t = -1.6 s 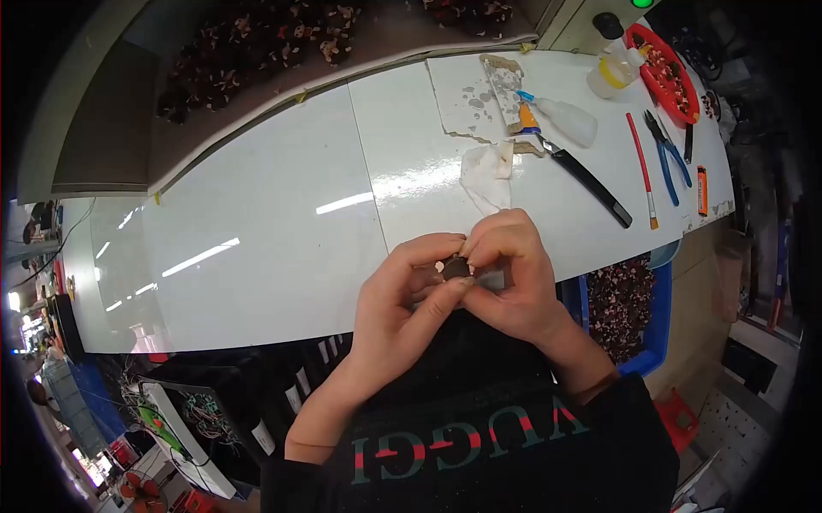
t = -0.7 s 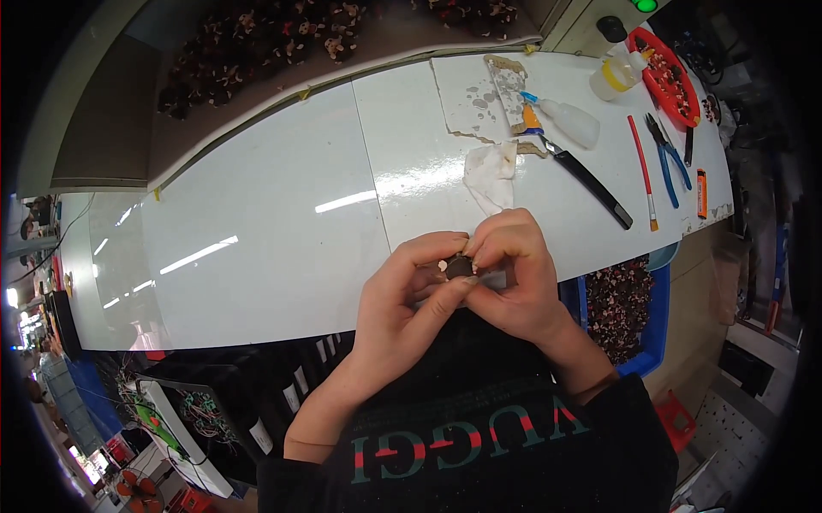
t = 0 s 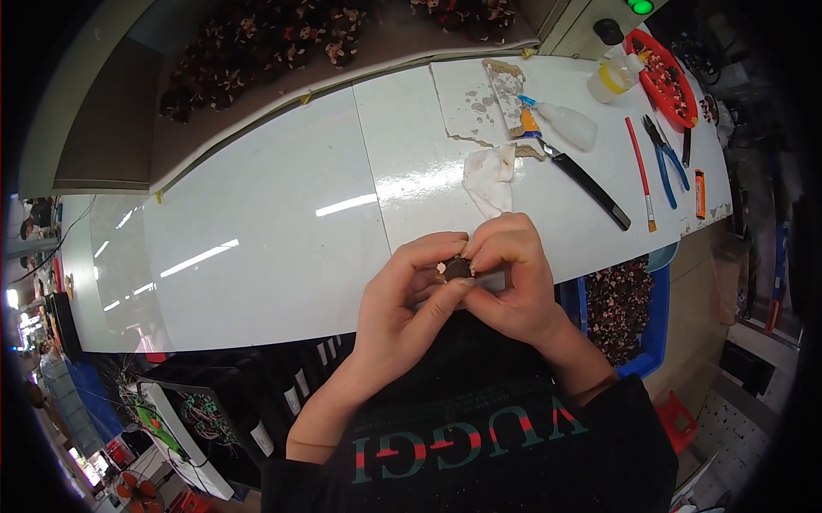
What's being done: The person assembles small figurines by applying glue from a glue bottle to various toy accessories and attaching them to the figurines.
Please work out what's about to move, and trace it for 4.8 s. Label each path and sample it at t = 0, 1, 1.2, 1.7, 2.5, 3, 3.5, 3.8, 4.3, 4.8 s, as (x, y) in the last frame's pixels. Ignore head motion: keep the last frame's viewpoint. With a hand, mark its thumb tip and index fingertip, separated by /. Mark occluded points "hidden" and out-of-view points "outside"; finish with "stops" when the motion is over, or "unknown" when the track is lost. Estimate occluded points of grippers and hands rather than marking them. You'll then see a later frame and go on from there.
brown monkey doll figurine with red bow: (456, 268) (447, 253) (450, 266) (474, 311) (446, 335) (461, 312) (484, 273) (573, 349) hidden hidden
left hand: (459, 286)/(458, 245) (450, 282)/(439, 218) (446, 293)/(424, 216) (456, 330)/(466, 268) (434, 364)/(412, 289) (428, 328)/(452, 273) outside outside outside unknown
right hand: (451, 284)/(473, 254) (451, 271)/(468, 225) (456, 279)/(467, 235) (470, 323)/(507, 291) (457, 341)/(479, 313) (464, 331)/(490, 285) (480, 297)/(507, 237) (576, 369)/(579, 316) (612, 308)/(617, 261) outside

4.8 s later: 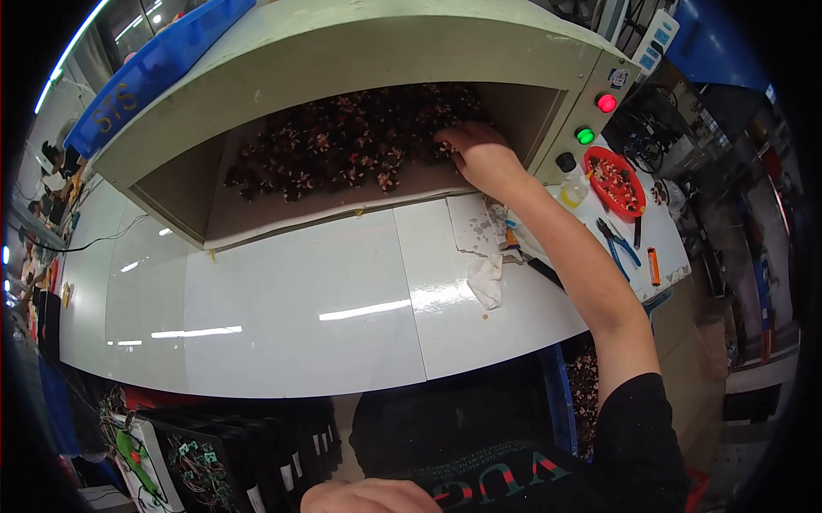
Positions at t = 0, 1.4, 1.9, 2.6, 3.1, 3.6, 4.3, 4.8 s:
brown monkey doll figurine with red bow: hidden (459, 324) (450, 328) (441, 330) (444, 327) (450, 326) (448, 328) (453, 332)
left hand: outside (442, 326)/(448, 301) (436, 336)/(443, 303) (421, 328)/(433, 309) (428, 326)/(437, 304) (433, 322)/(442, 306) (432, 323)/(444, 306) (437, 321)/(453, 315)
right hand: (452, 156)/(441, 137) (449, 351)/(467, 320) (442, 350)/(459, 324) (434, 353)/(451, 325) (438, 353)/(455, 326) (447, 349)/(462, 325) stops

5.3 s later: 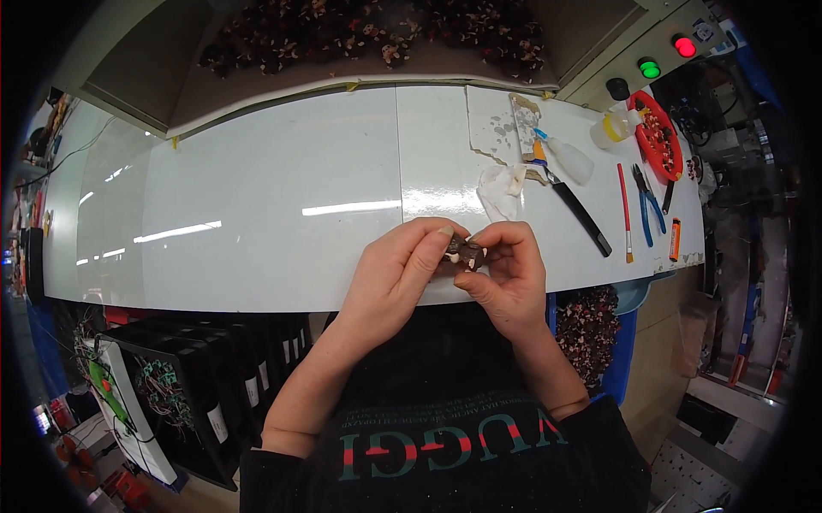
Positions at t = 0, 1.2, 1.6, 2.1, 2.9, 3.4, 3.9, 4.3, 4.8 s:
brown monkey doll figurine with red bow: (462, 253) (447, 293) (444, 293) (432, 268) (452, 257) (464, 257) (454, 252) (462, 252) (465, 252)
left hand: (440, 233)/(458, 237) (477, 323)/(466, 249) (477, 331)/(466, 220) (453, 298)/(448, 215) (434, 255)/(477, 235) (440, 246)/(488, 243) (466, 262)/(465, 214) (489, 271)/(461, 219) (484, 264)/(463, 227)
right hand: (452, 284)/(477, 239) (467, 289)/(452, 262) (468, 297)/(451, 267) (488, 252)/(469, 224) (482, 255)/(478, 245) (493, 236)/(478, 228) (466, 268)/(472, 230) (447, 264)/(475, 230) (447, 258)/(475, 230)

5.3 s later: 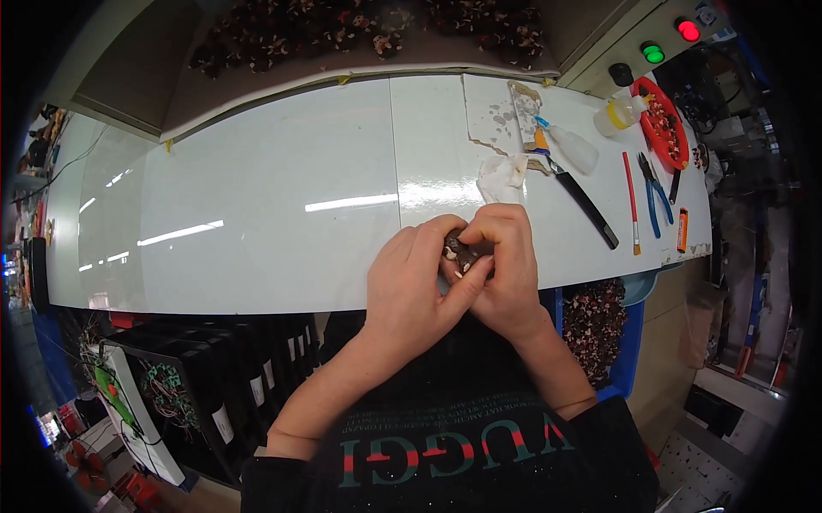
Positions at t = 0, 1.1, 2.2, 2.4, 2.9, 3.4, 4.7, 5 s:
brown monkey doll figurine with red bow: (460, 254) (469, 245) (454, 235) (464, 235) (440, 215) (420, 225) (409, 247) (409, 248)
translucent glue bottle with blue nozzle: (574, 147) (574, 147) (574, 147) (574, 147) (574, 147) (574, 147) (535, 242) (531, 242)
left hand: (480, 263)/(461, 227) (483, 251)/(467, 219) (451, 251)/(452, 214) (459, 252)/(464, 209) (466, 244)/(448, 181) (442, 252)/(430, 194) (427, 280)/(417, 214) (427, 280)/(417, 214)
right hand: (443, 259)/(467, 231) (459, 248)/(473, 226) (457, 243)/(468, 221) (467, 242)/(479, 221) (660, 130)/(684, 118) (594, 129)/(607, 118) (488, 271)/(505, 226) (485, 273)/(506, 227)

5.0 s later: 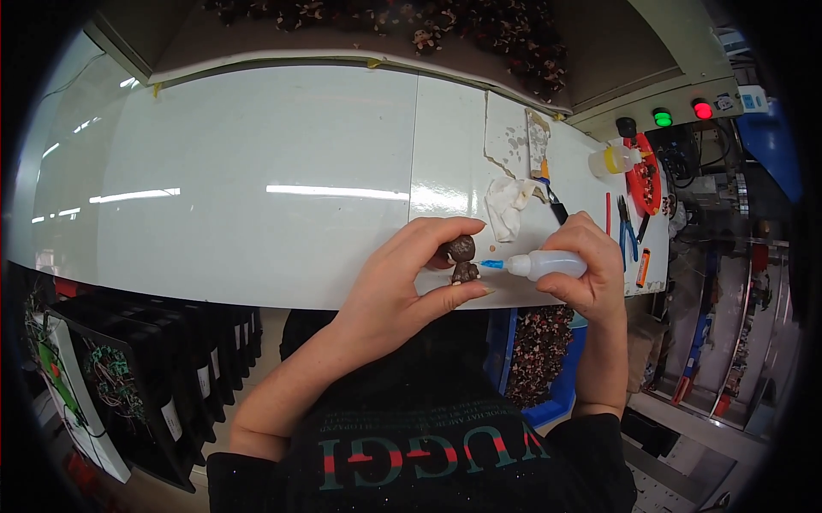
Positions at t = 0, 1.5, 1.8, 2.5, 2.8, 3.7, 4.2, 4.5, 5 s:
translucent glue bottle with blue nozzle: (546, 265) (595, 179) (582, 184) (582, 184) (582, 184) (582, 184) (589, 180) (572, 185) (564, 189)
left hand: (475, 292)/(478, 227) (493, 293)/(481, 236) (503, 291)/(480, 234) (485, 274)/(462, 229) (481, 275)/(460, 235) (491, 277)/(472, 245) (489, 279)/(475, 249) (484, 280)/(470, 246) (479, 282)/(458, 246)
right hand: (526, 290)/(546, 252) (605, 187)/(599, 179) (545, 261)/(573, 217) (453, 260)/(478, 236) (450, 265)/(475, 240) (485, 275)/(509, 238) (585, 185)/(597, 168) (573, 189)/(580, 166) (431, 277)/(467, 250)

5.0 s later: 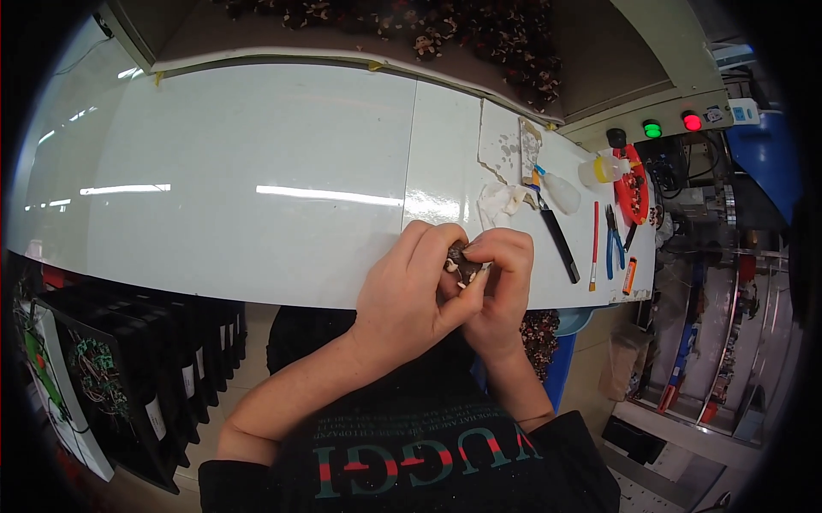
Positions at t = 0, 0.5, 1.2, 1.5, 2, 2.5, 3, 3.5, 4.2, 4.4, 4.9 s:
brown monkey doll figurine with red bow: (462, 263) (473, 261) (479, 268) (482, 273) (476, 273) (477, 279) (468, 285) (475, 282) (514, 282) (520, 288) (531, 290)
left hand: (479, 278)/(459, 243) (485, 277)/(467, 237) (486, 279)/(472, 254) (494, 280)/(463, 269) (492, 284)/(459, 270) (496, 294)/(475, 266) (489, 298)/(470, 265) (493, 300)/(478, 264) (523, 303)/(526, 252) (525, 310)/(531, 251) (530, 303)/(533, 248)
right hand: (430, 274)/(468, 246) (447, 269)/(483, 248) (469, 274)/(485, 255) (466, 277)/(488, 256) (461, 279)/(481, 257) (478, 283)/(482, 265) (470, 287)/(479, 261) (478, 286)/(486, 261) (518, 285)/(548, 265) (524, 291)/(552, 273) (532, 299)/(564, 284)

